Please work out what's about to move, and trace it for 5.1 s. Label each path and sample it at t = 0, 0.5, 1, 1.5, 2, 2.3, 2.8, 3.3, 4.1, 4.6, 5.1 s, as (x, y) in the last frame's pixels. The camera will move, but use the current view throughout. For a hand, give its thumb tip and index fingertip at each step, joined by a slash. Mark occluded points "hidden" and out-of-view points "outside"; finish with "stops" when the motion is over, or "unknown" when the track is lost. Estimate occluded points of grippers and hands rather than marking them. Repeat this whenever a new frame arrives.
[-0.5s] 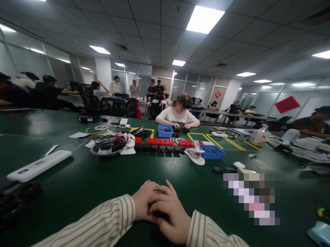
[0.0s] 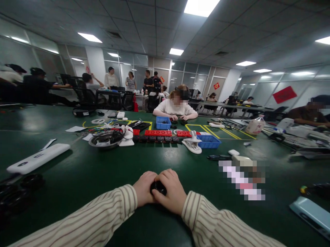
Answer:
black round threaded plastic fitting: (158, 188) (158, 197) (158, 191) (160, 195) (156, 190) (157, 191) (158, 190) (158, 190) (153, 191) (158, 188) (156, 193)
left hand: (159, 199)/(160, 185) (158, 210)/(165, 183) (159, 203)/(159, 191) (161, 217)/(167, 182) (158, 200)/(161, 187) (159, 206)/(162, 181) (157, 200)/(159, 185) (160, 209)/(161, 179) (156, 200)/(161, 182) (161, 203)/(157, 185) (157, 203)/(162, 185)
right hand: (156, 191)/(156, 185) (157, 202)/(153, 195) (153, 195)/(156, 189) (154, 198)/(155, 186) (159, 193)/(152, 188) (157, 194)/(153, 184) (156, 194)/(153, 186) (155, 196)/(155, 180) (157, 197)/(149, 190) (154, 190)/(159, 183) (159, 198)/(152, 191)

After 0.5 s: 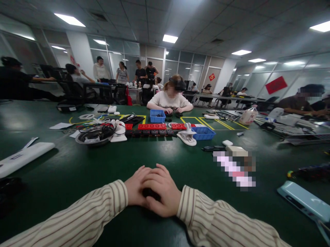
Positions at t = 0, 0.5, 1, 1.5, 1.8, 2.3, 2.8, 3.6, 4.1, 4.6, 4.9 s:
black round threaded plastic fitting: (151, 193) (151, 186) (153, 190) (149, 186) (150, 187) (151, 185) (151, 186) (146, 187) (151, 184) (149, 188) (152, 185)
left hand: (152, 204)/(159, 177) (152, 197)/(152, 186) (154, 211)/(161, 177) (152, 195)/(154, 181) (153, 201)/(155, 176) (151, 195)/(153, 180) (154, 203)/(155, 174) (150, 195)/(155, 176) (155, 197)/(150, 180) (151, 198)/(155, 180) (156, 203)/(153, 176)
right hand: (148, 199)/(144, 192) (146, 191)/(149, 185) (145, 195)/(147, 182) (151, 189)/(144, 184) (148, 190)/(145, 180) (148, 190)/(145, 182) (146, 193)/(147, 176) (149, 193)/(140, 187) (146, 186)/(151, 179) (151, 194)/(144, 188) (150, 177)/(156, 173)

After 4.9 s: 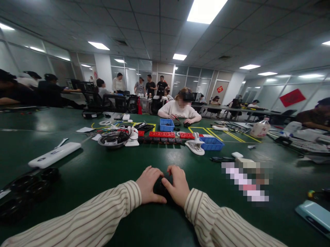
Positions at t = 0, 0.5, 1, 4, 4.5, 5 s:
black round threaded plastic fitting: (163, 187) (160, 189) (162, 188) (165, 189) (163, 186) (159, 193)
left hand: (166, 203)/(163, 178) (162, 199)/(164, 187) (165, 205)/(163, 181) (164, 203)/(167, 169) (165, 205)/(166, 183) (161, 204)/(165, 187)
right hand: (162, 178)/(167, 175) (165, 192)/(158, 189) (160, 185)/(163, 174) unknown

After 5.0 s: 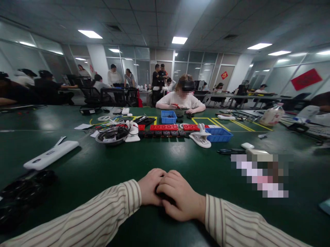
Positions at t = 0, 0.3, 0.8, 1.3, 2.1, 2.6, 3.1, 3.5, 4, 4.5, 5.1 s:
black round threaded plastic fitting: (163, 194) (165, 191) (163, 194) (164, 189) (164, 190) (163, 188) (163, 188) (163, 188) (162, 193) (164, 187) (162, 195)
left hand: (166, 206)/(170, 185) (170, 206)/(169, 180) (162, 205)/(170, 187) (169, 205)/(170, 182) (166, 204)/(169, 179) (162, 198)/(167, 183) (167, 205)/(169, 177) (164, 197)/(166, 182) (166, 204)/(168, 180) (168, 200)/(166, 182) (163, 208)/(169, 183)
right hand: (164, 203)/(158, 197) (154, 202)/(163, 185) (163, 199)/(157, 189) (158, 194)/(161, 183) (162, 198)/(160, 182) (161, 192)/(162, 184) (159, 198)/(160, 180) (161, 192)/(162, 183) (162, 206)/(154, 192) (157, 196)/(162, 182) (163, 205)/(154, 194)

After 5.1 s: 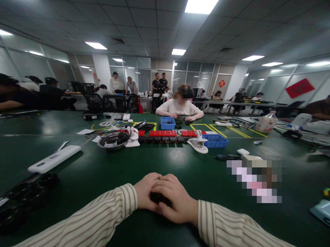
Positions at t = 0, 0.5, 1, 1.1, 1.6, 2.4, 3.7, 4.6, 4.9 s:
left hand: (160, 211)/(167, 187) (166, 210)/(162, 187) (161, 208)/(166, 190) (163, 208)/(168, 186) (166, 212)/(163, 187) (164, 212)/(168, 183) (166, 215)/(168, 181) (163, 209)/(169, 190) (166, 215)/(168, 184)
right hand: (160, 205)/(152, 195) (156, 195)/(161, 187) (161, 203)/(153, 198) (158, 202)/(154, 189) (154, 200)/(161, 189) (160, 199)/(157, 185) (159, 195)/(160, 180) (162, 205)/(154, 199) (159, 201)/(157, 186)

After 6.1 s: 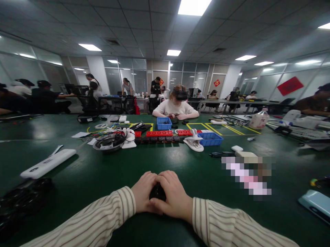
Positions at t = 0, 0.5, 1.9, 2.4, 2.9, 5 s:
left hand: (162, 212)/(163, 184) (156, 205)/(161, 192) (158, 210)/(164, 188) (159, 205)/(163, 185) (155, 208)/(163, 189) (160, 203)/(161, 187)
right hand: (150, 201)/(154, 186) (154, 197)/(152, 190) (156, 205)/(150, 196) (154, 197)/(153, 189) (160, 205)/(150, 197) (149, 192)/(158, 184)

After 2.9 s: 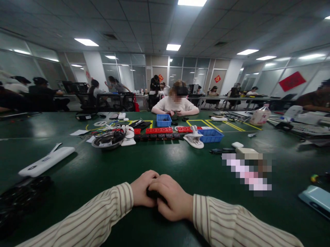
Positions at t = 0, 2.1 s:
black round threaded plastic fitting: (155, 193) (158, 187)
right hand: (160, 203)/(149, 194) (148, 189)/(157, 182)

